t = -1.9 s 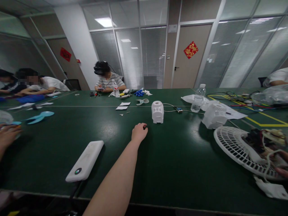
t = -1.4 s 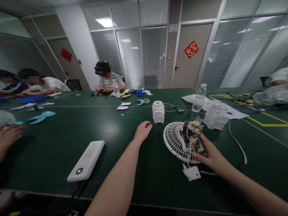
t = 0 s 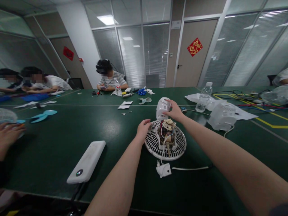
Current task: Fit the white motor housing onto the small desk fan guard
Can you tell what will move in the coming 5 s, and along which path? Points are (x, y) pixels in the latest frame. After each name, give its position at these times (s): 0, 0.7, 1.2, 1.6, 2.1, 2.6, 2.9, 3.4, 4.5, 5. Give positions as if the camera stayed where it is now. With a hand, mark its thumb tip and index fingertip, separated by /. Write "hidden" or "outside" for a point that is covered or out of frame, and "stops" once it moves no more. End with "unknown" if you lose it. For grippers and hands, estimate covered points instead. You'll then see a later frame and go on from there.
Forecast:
white fan guard with motor and cord: (166, 140) (167, 138) (170, 142) (171, 143) (174, 143) (173, 144) stops
white vented motor housing: (163, 108) (188, 112) (177, 126) (177, 127) (176, 127) (175, 127) stops
left hand: (151, 122)/(151, 120) (153, 122)/(153, 119) (158, 125)/(156, 120) (158, 123)/(156, 119) (175, 139)/(169, 117) (173, 148)/(166, 115) (172, 147)/(167, 115) (171, 147)/(167, 115) (171, 144)/(167, 116) unknown
right hand: (164, 113)/(165, 101) (189, 123)/(199, 104) (179, 138)/(186, 116) (179, 138)/(186, 116) (179, 139)/(185, 117) (180, 142)/(186, 117) (181, 143)/(183, 118) stops

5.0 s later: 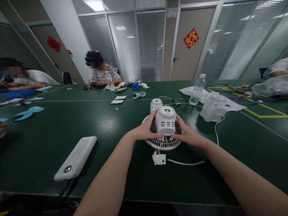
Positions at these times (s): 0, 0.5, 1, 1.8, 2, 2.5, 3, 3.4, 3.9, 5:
right hand: (171, 136)/(174, 111) (171, 134)/(173, 112) (171, 134)/(171, 113) (171, 133)/(171, 114) (171, 133)/(171, 114) (171, 135)/(171, 117) (172, 135)/(172, 115) (170, 134)/(172, 113) stops

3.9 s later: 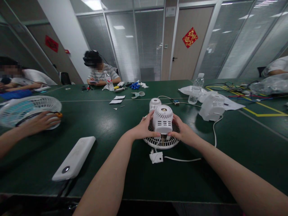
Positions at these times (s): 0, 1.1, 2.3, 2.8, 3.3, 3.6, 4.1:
right hand: (167, 133)/(170, 112) (167, 135)/(170, 112) (169, 135)/(169, 115) stops

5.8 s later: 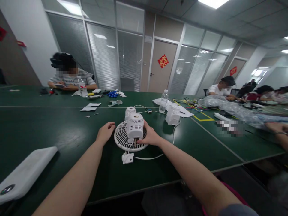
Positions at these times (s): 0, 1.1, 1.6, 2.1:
white fan guard with motor and cord: (132, 136) hidden (190, 135) (189, 135)
white vented motor housing: (135, 126) hidden (197, 128) (197, 126)

